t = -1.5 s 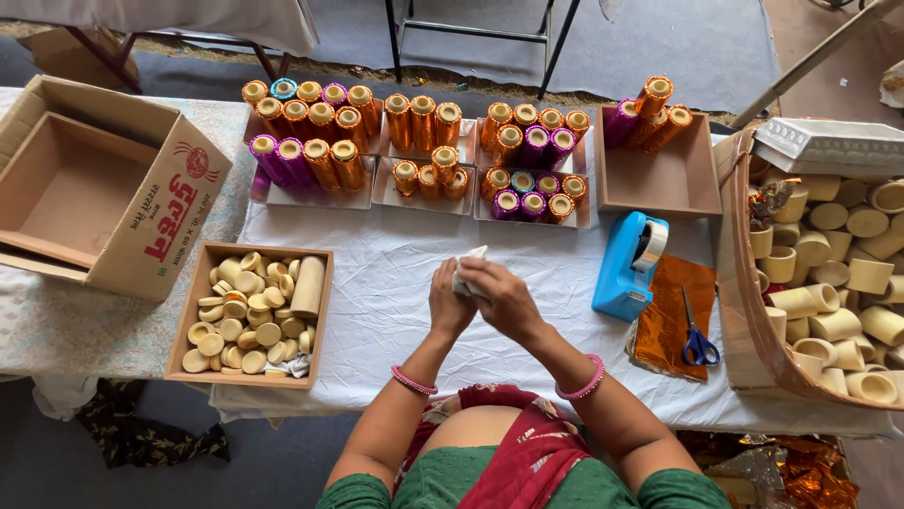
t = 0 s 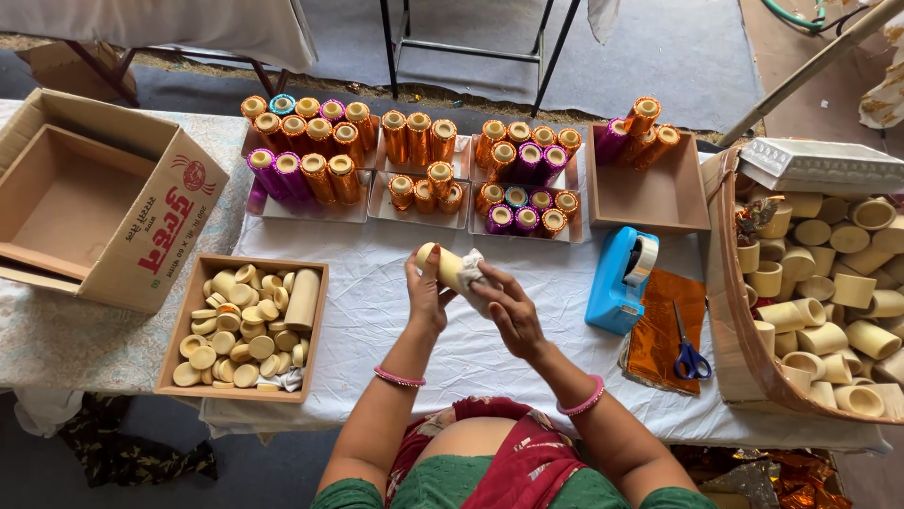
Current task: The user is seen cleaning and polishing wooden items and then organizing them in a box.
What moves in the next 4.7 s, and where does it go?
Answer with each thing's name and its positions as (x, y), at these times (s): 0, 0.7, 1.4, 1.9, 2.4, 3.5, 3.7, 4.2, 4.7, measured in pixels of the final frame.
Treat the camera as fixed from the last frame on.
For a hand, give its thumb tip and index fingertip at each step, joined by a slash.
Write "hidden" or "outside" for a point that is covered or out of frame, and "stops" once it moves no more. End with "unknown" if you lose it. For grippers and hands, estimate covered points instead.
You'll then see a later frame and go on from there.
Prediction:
pale wooden cylinder: (445, 267) (465, 282) (476, 281) (478, 297) (480, 298) (486, 293) (486, 305) stops
white wiping cloth: (476, 280) (495, 288) (513, 303) (488, 269) (492, 266) (489, 299) (503, 274) (491, 301) (479, 308)
left hand: (435, 253)/(432, 255) (459, 261)/(456, 271) (472, 272)/(461, 268) (469, 275)/(483, 274) (473, 282)/(488, 275) (475, 282)/(488, 277) (477, 282)/(492, 285) (473, 281)/(487, 286) (472, 282)/(485, 282)
right hand: (487, 302)/(478, 281) (496, 290)/(494, 275) (509, 276)/(502, 268) (480, 297)/(483, 278) (471, 318)/(471, 289) (483, 318)/(486, 304) (495, 292)/(498, 278) (487, 304)/(492, 292) (480, 318)/(481, 306)

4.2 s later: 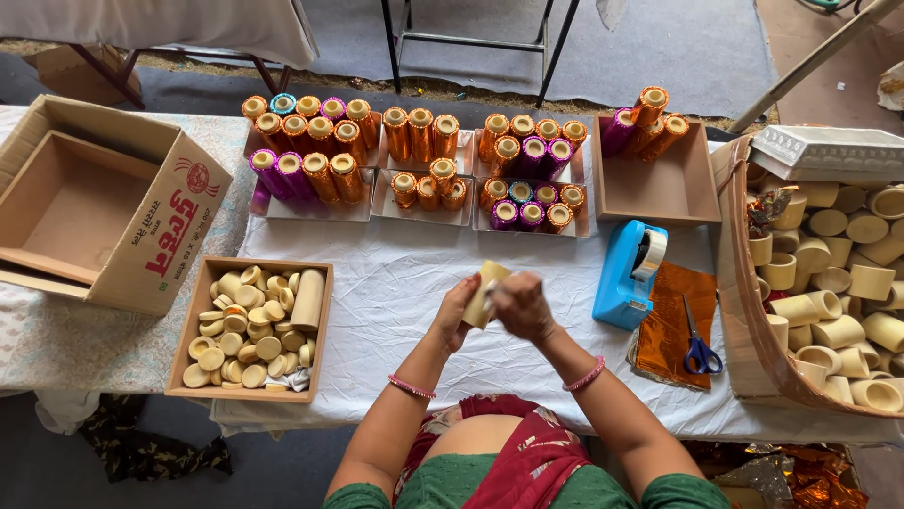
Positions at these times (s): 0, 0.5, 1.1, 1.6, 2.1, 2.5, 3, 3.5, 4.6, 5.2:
white wiping cloth: (493, 296) (481, 302) (501, 283) (479, 305) (506, 264) (503, 267) (476, 308) (489, 283) (499, 268) (494, 280)
right hand: (490, 298)/(494, 286) (483, 313)/(483, 301) (500, 288)/(498, 274) (480, 319)/(478, 306) (498, 285)/(499, 274) (495, 287)/(498, 272) (486, 312)/(482, 298) (486, 302)/(486, 287) (492, 293)/(492, 272) (481, 314)/(480, 291)

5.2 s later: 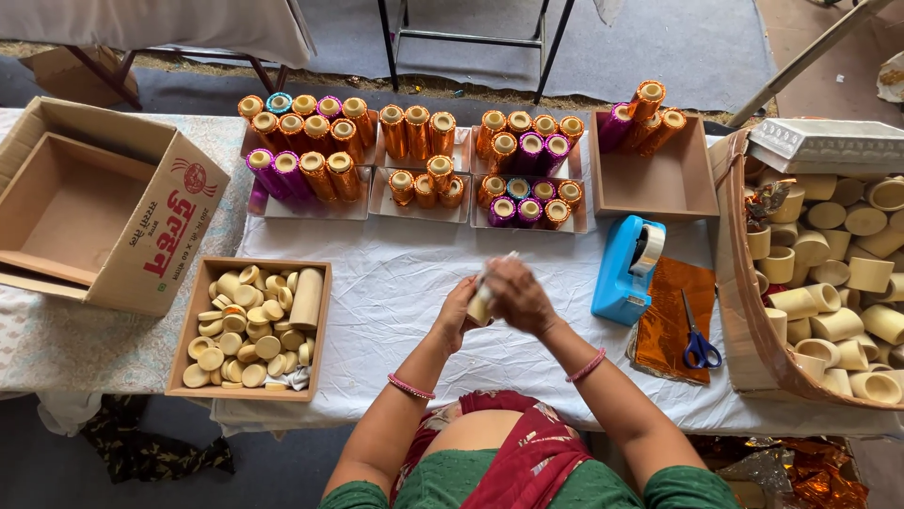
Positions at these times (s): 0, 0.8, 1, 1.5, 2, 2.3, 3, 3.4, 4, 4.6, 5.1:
pale wooden cylinder: (483, 297) (483, 290) (485, 284) (478, 289) (479, 280) (497, 301) (496, 302) (482, 294) (502, 293) (497, 298) (491, 293)
white wiping cloth: (493, 277) (501, 260) (482, 296) (512, 256) (502, 275) (517, 271) (505, 275) (496, 276) (512, 279) (512, 270) (511, 242)
left hand: (474, 277)/(485, 276) (472, 275)/(485, 273) (471, 275)/(484, 268) (466, 274)/(475, 262) (496, 299)/(477, 272) (499, 294)/(491, 279) (502, 314)/(492, 283) (467, 279)/(481, 270) (506, 310)/(495, 272) (497, 282)/(502, 272) (476, 272)/(489, 261)
right hand: (481, 311)/(479, 288) (495, 284)/(493, 269) (485, 307)/(477, 294) (504, 273)/(502, 260) (503, 267)/(502, 263) (505, 258)/(504, 268) (493, 274)/(495, 276) (463, 305)/(466, 270) (506, 254)/(481, 265) (508, 246)/(495, 256) (483, 269)/(487, 237)

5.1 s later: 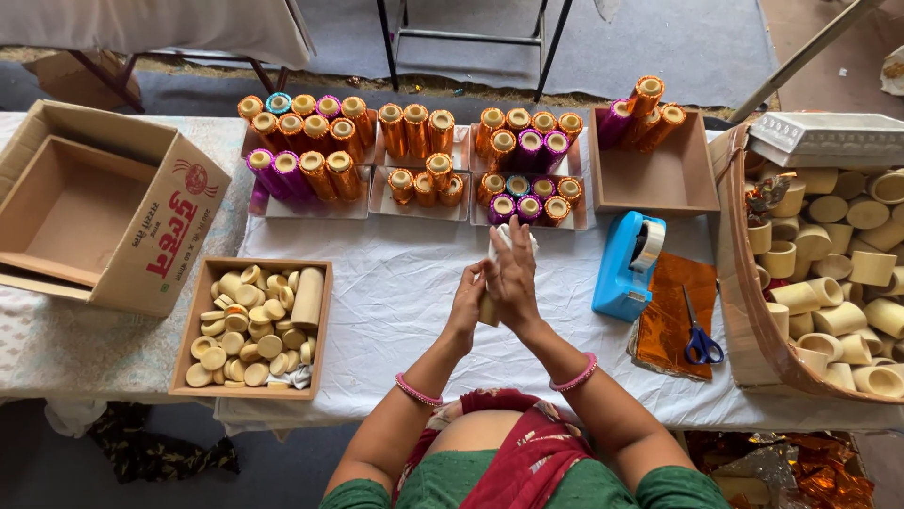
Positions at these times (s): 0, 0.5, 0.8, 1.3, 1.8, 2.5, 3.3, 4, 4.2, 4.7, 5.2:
pale wooden cylinder: (489, 294) (486, 285) (484, 302) (475, 280) (472, 277) (470, 275) (472, 280) (481, 302) (477, 290) (464, 278) (476, 298)
white wiping cloth: (508, 243) (505, 249) (498, 253) (491, 276) (498, 273) (494, 273) (490, 278) (486, 267) (484, 260) (470, 294) (488, 261)
left hand: (473, 274)/(486, 262) (471, 265)/(488, 257) (476, 275)/(492, 272) (483, 295)/(469, 260) (484, 296)/(473, 261) (483, 294)/(471, 258) (491, 291)/(472, 259) (466, 265)/(485, 259) (463, 268)/(485, 264) (437, 263)/(470, 261) (461, 266)/(480, 266)
right hand: (481, 270)/(485, 238) (492, 283)/(499, 245) (478, 291)/(478, 262) (492, 274)/(487, 261) (494, 279)/(486, 266) (491, 281)/(483, 267) (489, 281)/(484, 269) (470, 297)/(468, 263) (469, 302)/(467, 268) (466, 320)/(459, 305) (480, 299)/(472, 281)

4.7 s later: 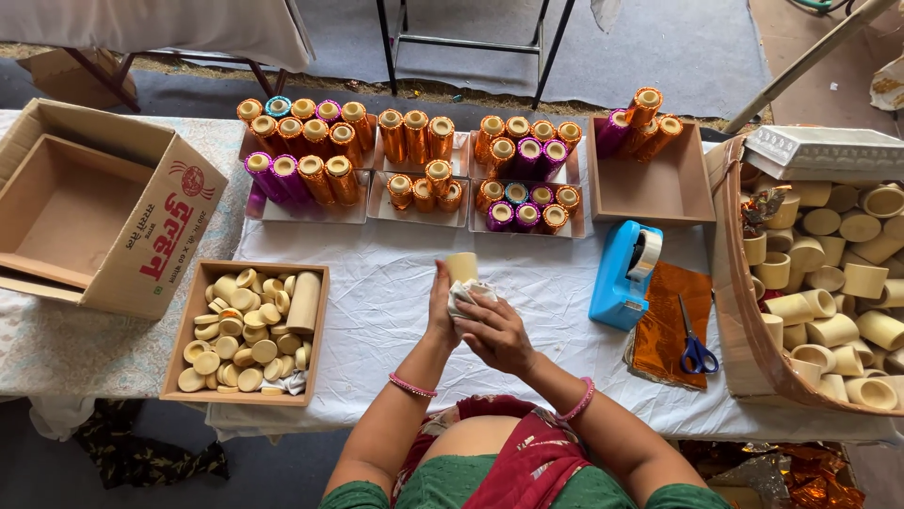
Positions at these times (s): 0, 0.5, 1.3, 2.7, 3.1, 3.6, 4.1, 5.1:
pale wooden cylinder: (465, 280) (477, 300) stops
white wiping cloth: (470, 297) (489, 264) (486, 289) (483, 286) (486, 287) (484, 294) (508, 259) (485, 288)
left hand: (438, 265)/(470, 264) (462, 268)/(481, 268) (473, 279)/(489, 289) (468, 283)/(481, 287) (472, 280)/(487, 281) (469, 282)/(481, 280) (472, 281)/(481, 279) (478, 282)/(487, 280)
right hand: (466, 323)/(460, 307) (480, 302)/(473, 283) (493, 304)/(476, 293) (490, 297)/(479, 288) (496, 304)/(480, 296) (496, 300)/(481, 293) (509, 286)/(497, 272) (511, 297)/(497, 292)

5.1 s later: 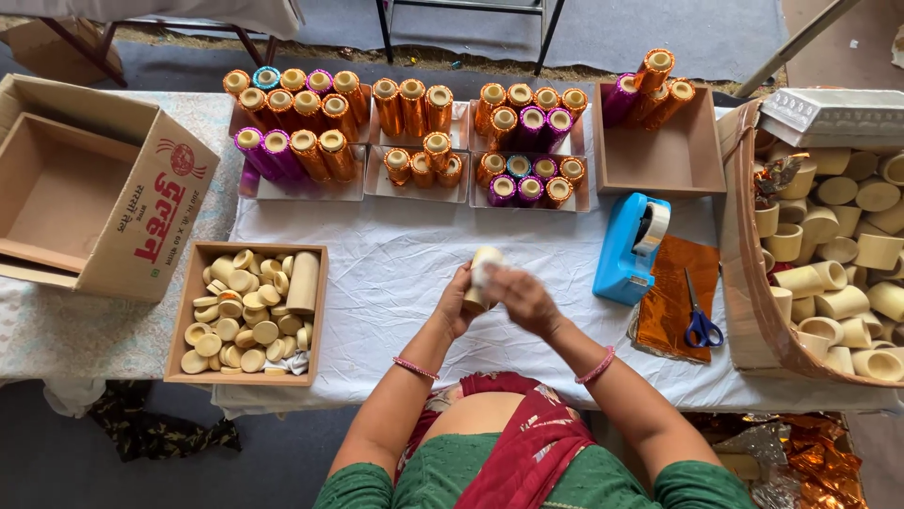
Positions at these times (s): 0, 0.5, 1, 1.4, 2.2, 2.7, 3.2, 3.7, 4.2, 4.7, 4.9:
white wiping cloth: (484, 271) (508, 242) (483, 279) (503, 246) (484, 280) (484, 275) (503, 244) (488, 268) (484, 278) (496, 264) (494, 265)
left hand: (476, 264)/(486, 262) (474, 267)/(489, 262) (469, 260)/(484, 261) (470, 263)/(484, 262) (469, 263)/(481, 259) (465, 262)/(485, 266) (470, 263)/(486, 268) (468, 261)/(486, 265) (466, 257)/(491, 266) (485, 294)/(477, 263) (479, 286)/(472, 254)
right hand: (510, 280)/(496, 275) (510, 272)/(494, 264) (497, 295)/(481, 291) (500, 286)/(487, 280) (496, 296)/(481, 290) (497, 288)/(479, 283) (500, 278)/(489, 268) (496, 291)/(477, 284) (494, 294)/(480, 287) (503, 273)/(492, 260) (499, 274)/(490, 262)

